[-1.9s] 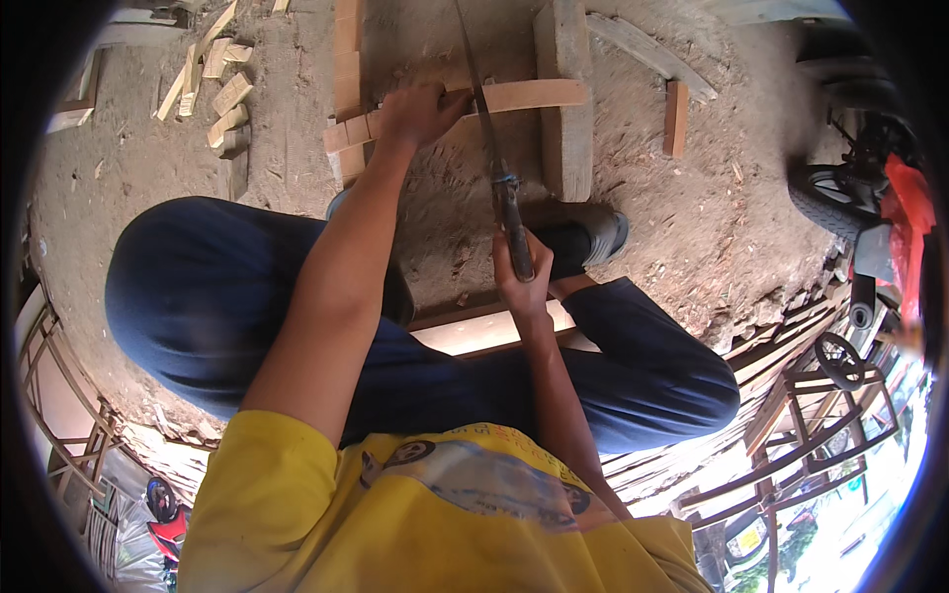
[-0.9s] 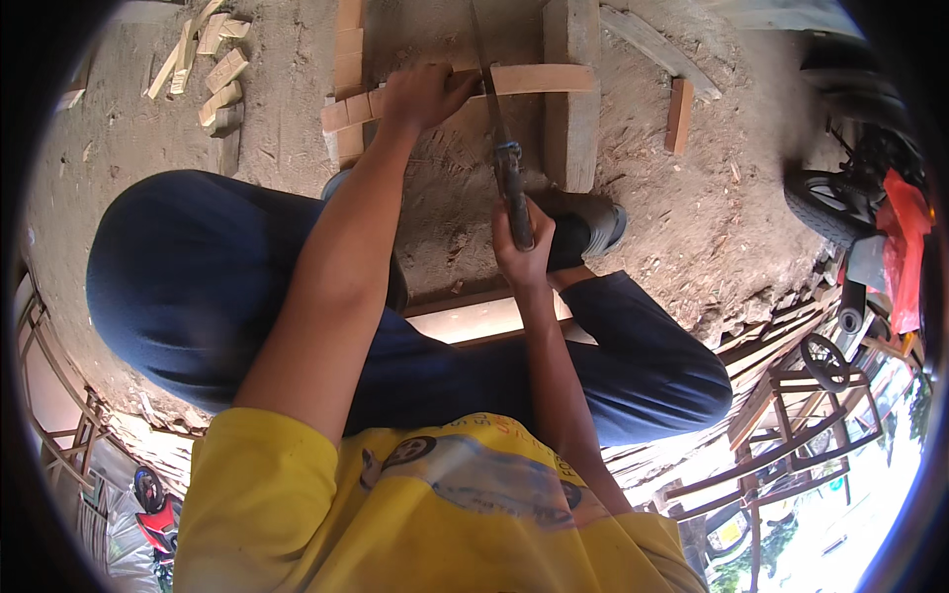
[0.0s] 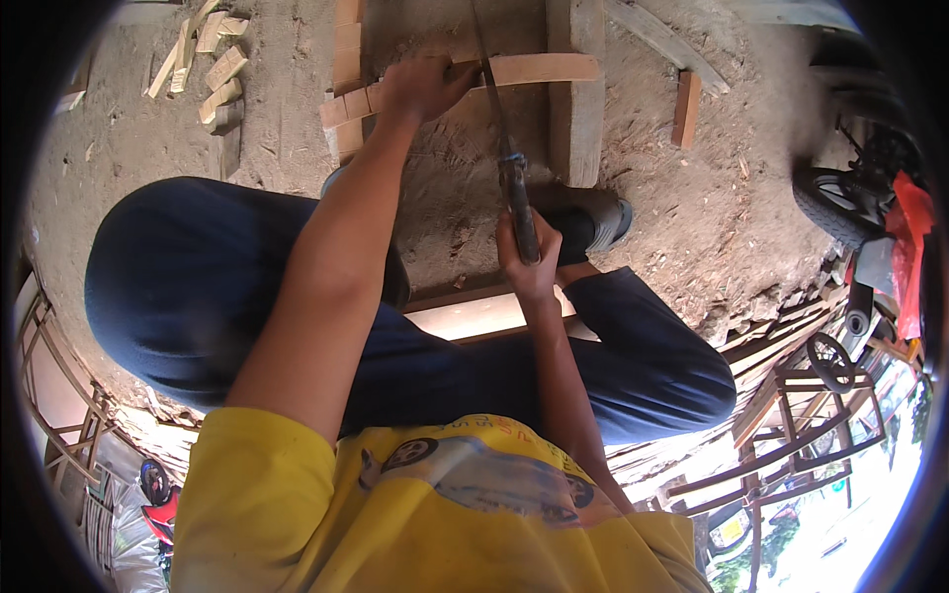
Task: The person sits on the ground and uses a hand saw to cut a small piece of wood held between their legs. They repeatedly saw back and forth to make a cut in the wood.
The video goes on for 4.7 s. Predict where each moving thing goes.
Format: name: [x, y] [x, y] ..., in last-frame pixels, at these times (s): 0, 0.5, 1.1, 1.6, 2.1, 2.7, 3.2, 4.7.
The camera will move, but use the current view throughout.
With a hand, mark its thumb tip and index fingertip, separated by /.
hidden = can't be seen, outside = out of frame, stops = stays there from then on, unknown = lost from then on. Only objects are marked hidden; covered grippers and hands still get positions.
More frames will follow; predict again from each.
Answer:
hand saw with dark handle: [507, 151] [511, 154] [509, 151] [510, 154] [505, 123] [508, 129] [513, 136] [508, 137]
left hand: [478, 72]/[442, 77] [478, 71]/[444, 76] [478, 71]/[443, 75] [465, 57]/[446, 72] [461, 52]/[446, 68] [462, 42]/[448, 62] [463, 52]/[446, 72] [464, 59]/[446, 73]
right hand: [500, 217]/[505, 231] [508, 216]/[515, 230] [507, 215]/[508, 224] [511, 218]/[513, 229] [502, 186]/[504, 201] [506, 193]/[509, 203] [512, 203]/[512, 213] [508, 197]/[507, 206]

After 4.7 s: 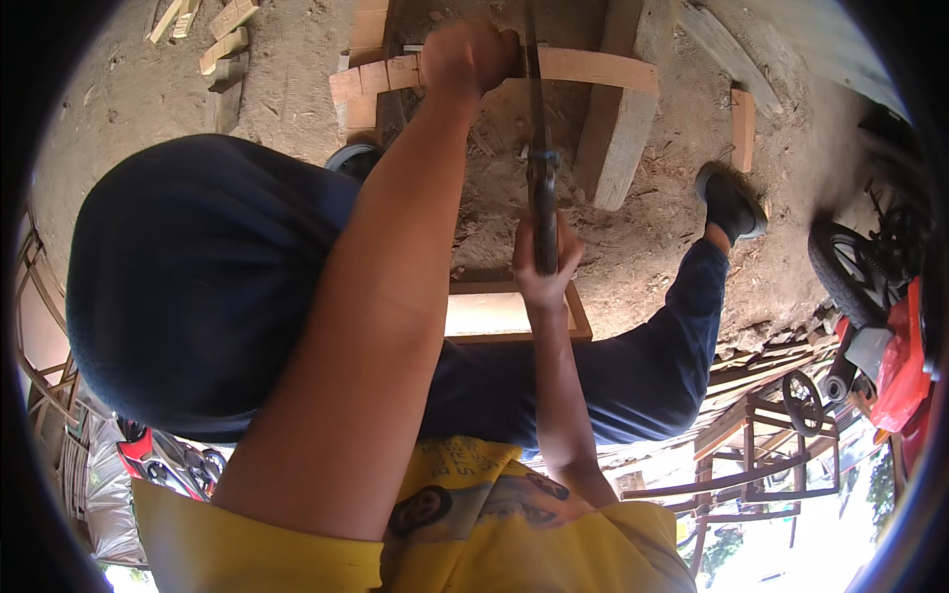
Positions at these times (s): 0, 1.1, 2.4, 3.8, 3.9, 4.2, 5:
hand saw with dark handle: [540, 145] [543, 195] [534, 179] [517, 138] [517, 154] [516, 98] [540, 126]
left hand: [504, 41]/[480, 51] [502, 35]/[482, 50] [498, 37]/[477, 50] [491, 34]/[462, 49] [490, 35]/[461, 51] [493, 31]/[462, 46] [504, 33]/[482, 47]
right hand: [527, 212]/[523, 220] [534, 255]/[533, 263] [520, 251]/[521, 263] [499, 207]/[502, 196] [506, 231]/[509, 220] [502, 193]/[504, 188] [523, 194]/[521, 205]

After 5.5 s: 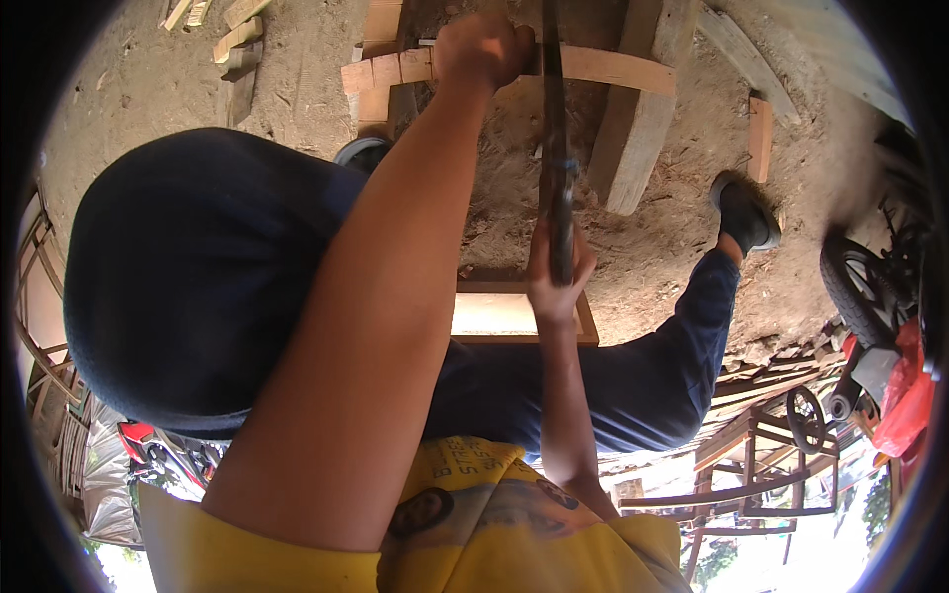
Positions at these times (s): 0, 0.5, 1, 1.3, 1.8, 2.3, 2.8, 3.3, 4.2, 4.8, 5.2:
hand saw with dark handle: [559, 151] [554, 206] [558, 214] [548, 205] [542, 228] [543, 168] [540, 112] [549, 145] [544, 179] [559, 138] [546, 156]
left hand: [522, 31]/[496, 46] [521, 34]/[501, 51] [515, 31]/[494, 41] [512, 29]/[489, 35] [513, 23]/[490, 34] [510, 23]/[480, 36] [510, 30]/[475, 37] [512, 22]/[485, 34] [519, 26]/[495, 36] [525, 43]/[509, 44] [523, 41]/[501, 49]
right hand: [539, 231]/[537, 237] [542, 268]/[540, 259] [542, 273]/[538, 273] [533, 260]/[534, 266] [529, 294]/[534, 271] [531, 244]/[534, 225] [516, 195]/[518, 198] [523, 222]/[524, 222] [525, 239]/[525, 246] [529, 203]/[531, 213] [526, 217]/[526, 229]

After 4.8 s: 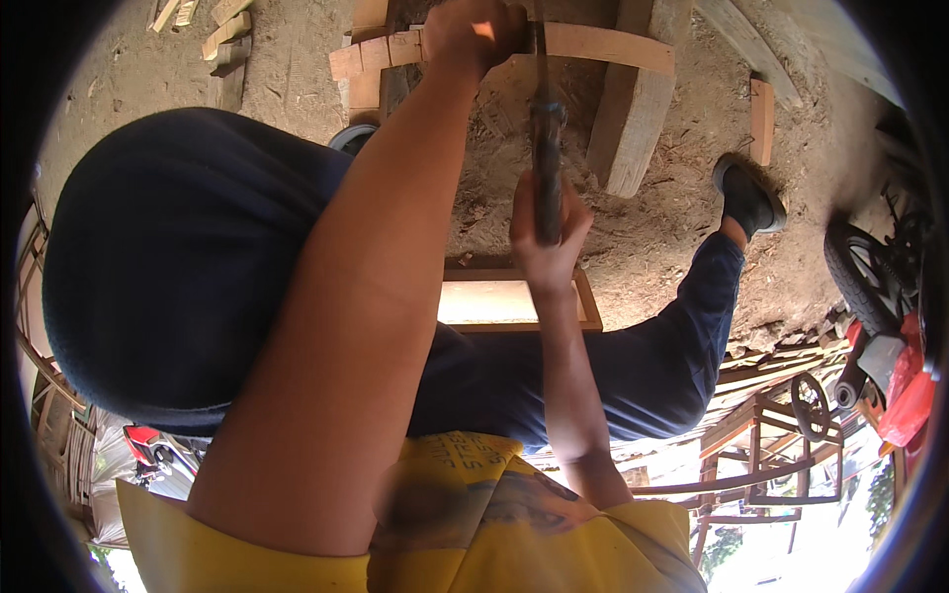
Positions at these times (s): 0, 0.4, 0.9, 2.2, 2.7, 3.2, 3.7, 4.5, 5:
hand saw with dark handle: [546, 116] [533, 136] [514, 88] [514, 74] [519, 137] [525, 170] [519, 134] [518, 154] [518, 89]
curved notched wooden slat: [504, 37] [492, 36] [484, 32] [471, 21] stops
left hand: [505, 22]/[489, 26] [502, 20]/[480, 31] [479, 7]/[462, 4] outside/[445, 15] outside/[440, 15] outside/[440, 14] outside/[440, 13] outside/[437, 11] outside/[445, 8]
right hand: [519, 185]/[522, 196] [517, 201]/[518, 213] [495, 183]/[503, 180] [501, 175]/[506, 161] [508, 238]/[515, 227] [516, 264]/[522, 262] [513, 222]/[518, 221] [509, 251]/[518, 246] [509, 175]/[511, 168]

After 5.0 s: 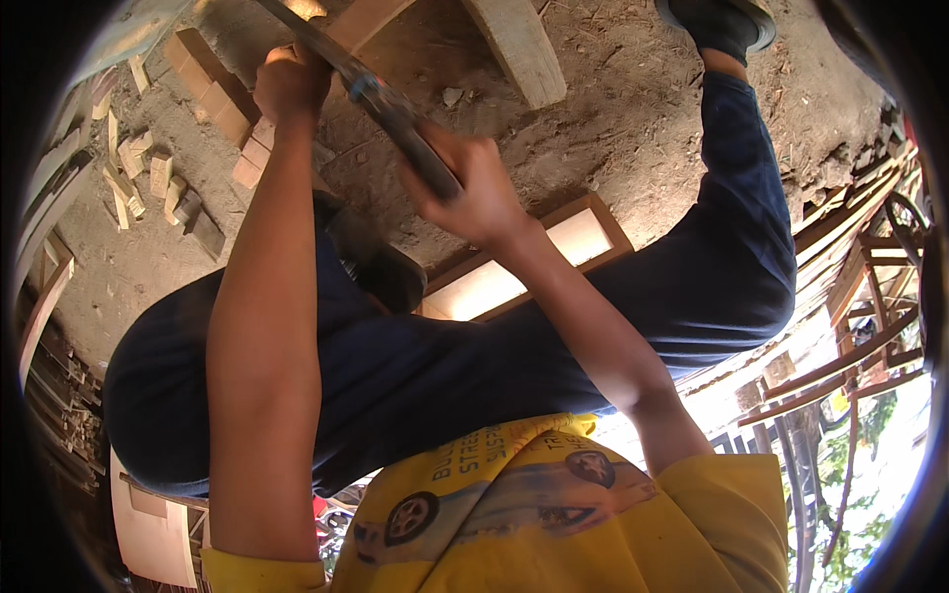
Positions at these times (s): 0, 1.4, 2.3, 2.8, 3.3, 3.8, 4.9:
hand saw with dark handle: [363, 89] [370, 72] [417, 111] [457, 163] [462, 160] [406, 126] [326, 90]
curved notched wooden slat: [316, 53] [337, 53] [340, 52] [336, 55] [334, 52] [319, 59] [294, 39]
left hand: [303, 38]/[297, 60] [316, 38]/[318, 57] [320, 34]/[310, 50] [303, 39]/[303, 52] [299, 42]/[294, 59] [311, 35]/[303, 53] [298, 30]/[286, 43]
right hand: [414, 163]/[414, 155] [418, 156]/[434, 169] [444, 182]/[450, 189] [479, 223]/[480, 222] [487, 229]/[481, 219] [449, 198]/[451, 195] [371, 192]/[381, 164]

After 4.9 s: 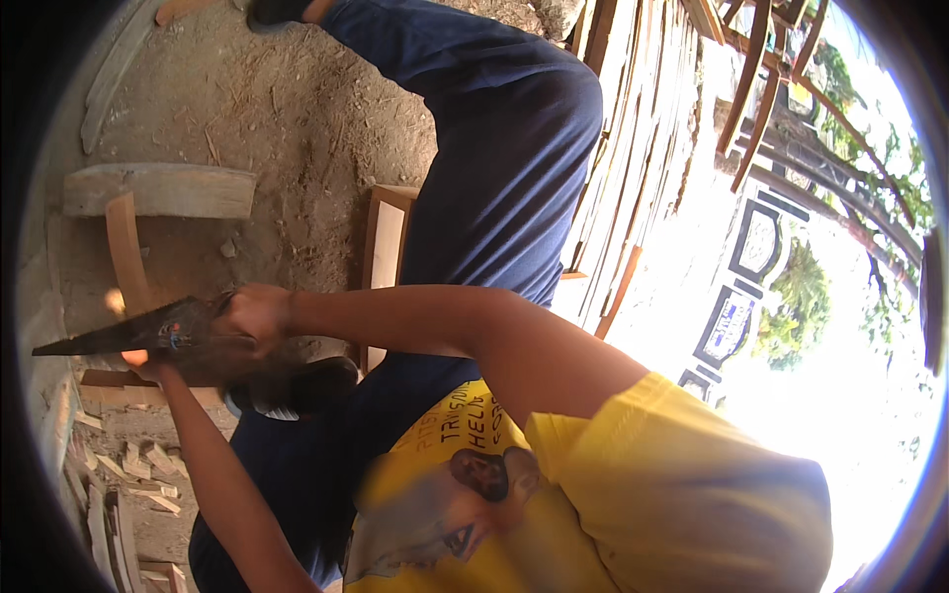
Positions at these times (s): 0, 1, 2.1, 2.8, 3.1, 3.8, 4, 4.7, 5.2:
hand saw with dark handle: [163, 332] [168, 320] [203, 314] [198, 307] [249, 339] [170, 317] [247, 334] [187, 325] [237, 303]
curved notched wooden slat: [136, 304] [152, 297] [146, 302] [152, 286] [153, 285] [159, 270] [157, 280] [155, 288] [158, 277]
left hand: [132, 298]/[135, 310] [139, 309]/[149, 322] [132, 305]/[146, 319] [132, 294]/[147, 293] [128, 293]/[143, 288] [135, 277]/[143, 275] [132, 287]/[143, 284] [127, 293]/[140, 288] [135, 286]/[145, 282]
right hand: [241, 356]/[230, 335] [248, 345]/[247, 324] [268, 329]/[277, 325] [262, 327]/[281, 325] [309, 370]/[328, 368] [229, 332]/[238, 332] [306, 366]/[309, 354] [249, 344]/[261, 341] [311, 333]/[315, 331]

